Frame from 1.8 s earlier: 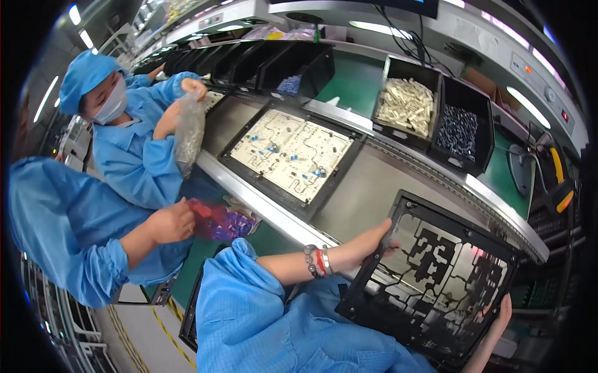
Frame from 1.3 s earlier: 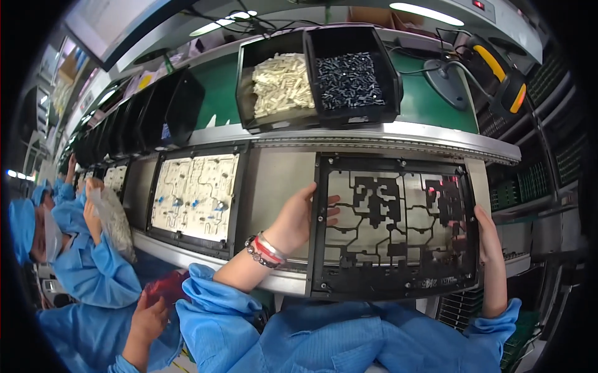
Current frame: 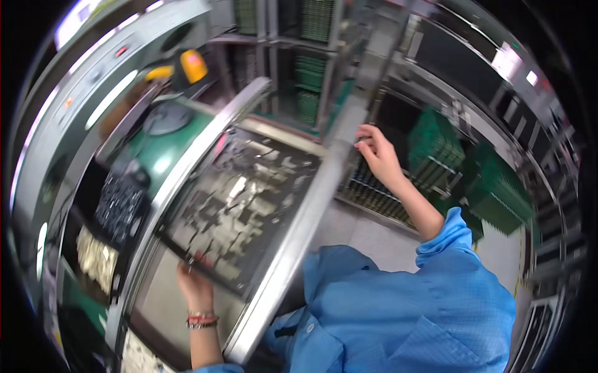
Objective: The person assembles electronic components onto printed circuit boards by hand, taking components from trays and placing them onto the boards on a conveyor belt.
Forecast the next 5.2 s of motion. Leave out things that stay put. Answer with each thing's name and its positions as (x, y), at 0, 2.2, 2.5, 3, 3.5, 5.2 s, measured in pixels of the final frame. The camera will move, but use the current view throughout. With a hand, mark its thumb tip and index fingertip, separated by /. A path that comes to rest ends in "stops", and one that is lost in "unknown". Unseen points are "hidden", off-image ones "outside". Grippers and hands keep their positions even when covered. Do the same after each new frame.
black PCB carrier frame: (238, 207) (232, 197) (232, 199) (237, 215) (230, 217) (225, 239)
cream printed circuit board: hidden hidden (335, 137) (249, 135) (238, 101) (205, 220)
left hand: (179, 262)/(188, 255) (180, 236)/(192, 227) (170, 244)/(180, 233) (175, 267)/(187, 257) (170, 274)/(184, 264) (149, 263)/(167, 244)
right hand: (361, 143)/(359, 127) (443, 155)/(439, 134) (413, 158)/(402, 134) (310, 145)/(292, 143) (283, 120)/(260, 120) unknown

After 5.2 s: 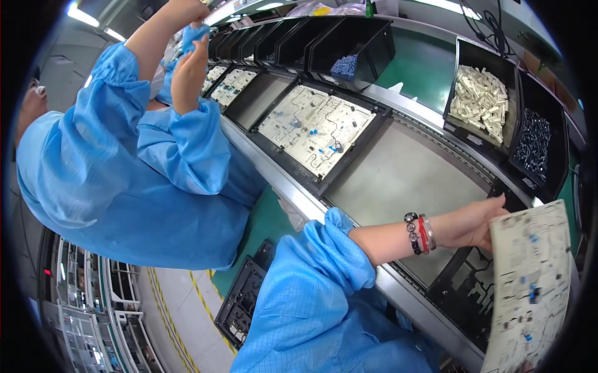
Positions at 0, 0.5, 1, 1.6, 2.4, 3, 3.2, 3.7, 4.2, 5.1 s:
cream printed circuit board: (530, 289) (534, 264) (532, 263) (506, 269) (499, 267) stops
left hand: (504, 202)/(517, 228) (500, 260)/(506, 243) (486, 288)/(507, 259) (522, 175)/(520, 178) (539, 154)/(541, 157) (510, 119)/(515, 111) (351, 64)/(350, 57) (220, 96)/(216, 91) (225, 96)/(221, 94) (209, 94)/(204, 91)

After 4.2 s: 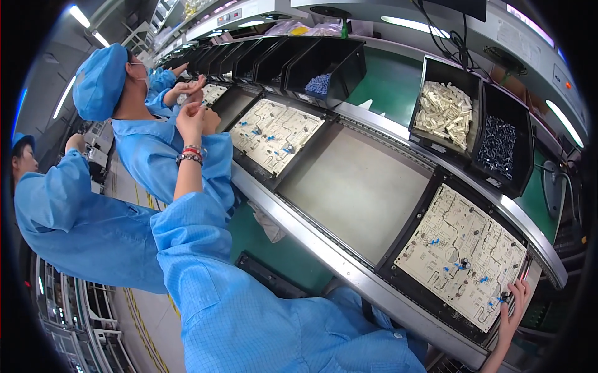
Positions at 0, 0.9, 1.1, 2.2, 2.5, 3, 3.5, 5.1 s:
left hand: (201, 107)/(197, 104) (186, 104)/(182, 101) (193, 105)/(192, 103) (257, 69)/(254, 57) (400, 221)/(402, 181) (435, 260)/(434, 212) (445, 274)/(462, 256) (442, 251)/(435, 226)
right hand: (503, 303)/(510, 288) (501, 306)/(505, 295) (503, 311)/(509, 299) (509, 300)/(519, 287) (504, 286)/(515, 273) (499, 302)/(506, 286) (503, 300)/(510, 295) (509, 292)/(509, 287)

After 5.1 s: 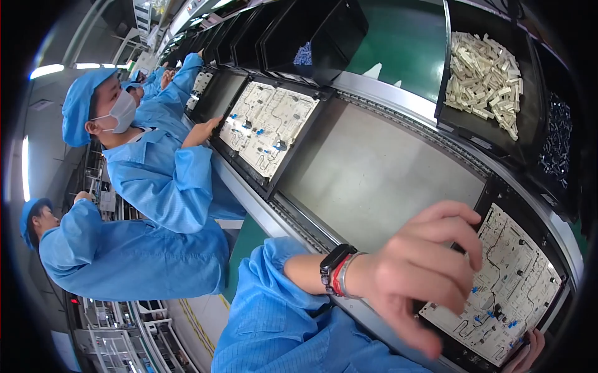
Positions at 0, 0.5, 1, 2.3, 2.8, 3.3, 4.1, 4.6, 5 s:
left hand: (435, 357)/(447, 303) outside/(437, 326) outside/(422, 365) outside/(407, 351) (440, 357)/(432, 334) (395, 311)/(427, 297) (414, 265)/(433, 264) (417, 248)/(429, 250) (417, 247)/(427, 248)
right hand: (528, 339)/(531, 328) (535, 344)/(534, 330) (529, 353)/(530, 343) unknown

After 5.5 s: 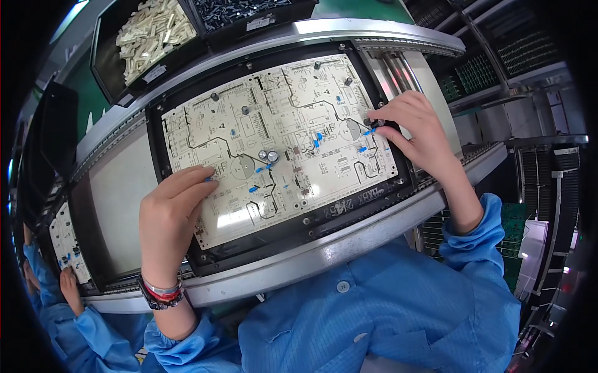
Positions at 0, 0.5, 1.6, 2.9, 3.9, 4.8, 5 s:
black PCB carrier frame: (278, 151) (278, 151) (278, 151) (278, 151) (296, 143) (287, 148) (287, 148)
cream printed circuit board: (278, 147) (278, 147) (278, 147) (278, 147) (296, 139) (287, 143) (287, 143)
left hand: (200, 200)/(208, 185) (199, 222)/(206, 202) (186, 247)/(190, 237) (170, 128)/(177, 112) (202, 150)/(170, 94) (148, 49)/(149, 50) (178, 37)/(169, 39)
right hand: (381, 133)/(375, 116) (387, 144)/(372, 124) (387, 175)/(374, 159) (248, 78)/(232, 74) (267, 2)/outside outside (287, 13)/(297, 5)

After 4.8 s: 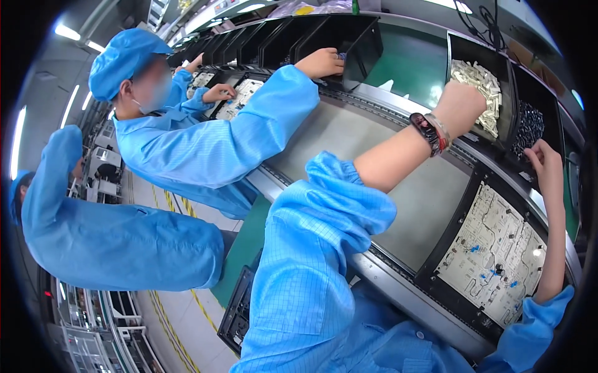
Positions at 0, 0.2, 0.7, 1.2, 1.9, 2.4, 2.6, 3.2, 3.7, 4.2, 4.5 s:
small white plastic connector: hidden (504, 142) (483, 188) (479, 186) (473, 184) (475, 192) (476, 189) (475, 196) (484, 222) hidden hidden
left hand: (469, 111)/(468, 112) (498, 145)/(495, 140) (482, 181)/(480, 181) (478, 179)/(482, 179) (464, 182)/(472, 177) (470, 192)/(478, 186) (472, 194)/(478, 184) (467, 203)/(478, 187) (475, 236)/(493, 226) (475, 231)/(497, 226) (484, 105)/(489, 96)
right hand: (531, 151)/(535, 156) (534, 179)/(540, 181) (499, 243)/(499, 238) (497, 243)/(494, 239) (461, 257)/(463, 253) (452, 258)/(455, 255) (452, 257)/(455, 253) (474, 237)/(474, 223) (518, 150)/(519, 148) (521, 139)/(522, 136) (547, 190)/(546, 181)

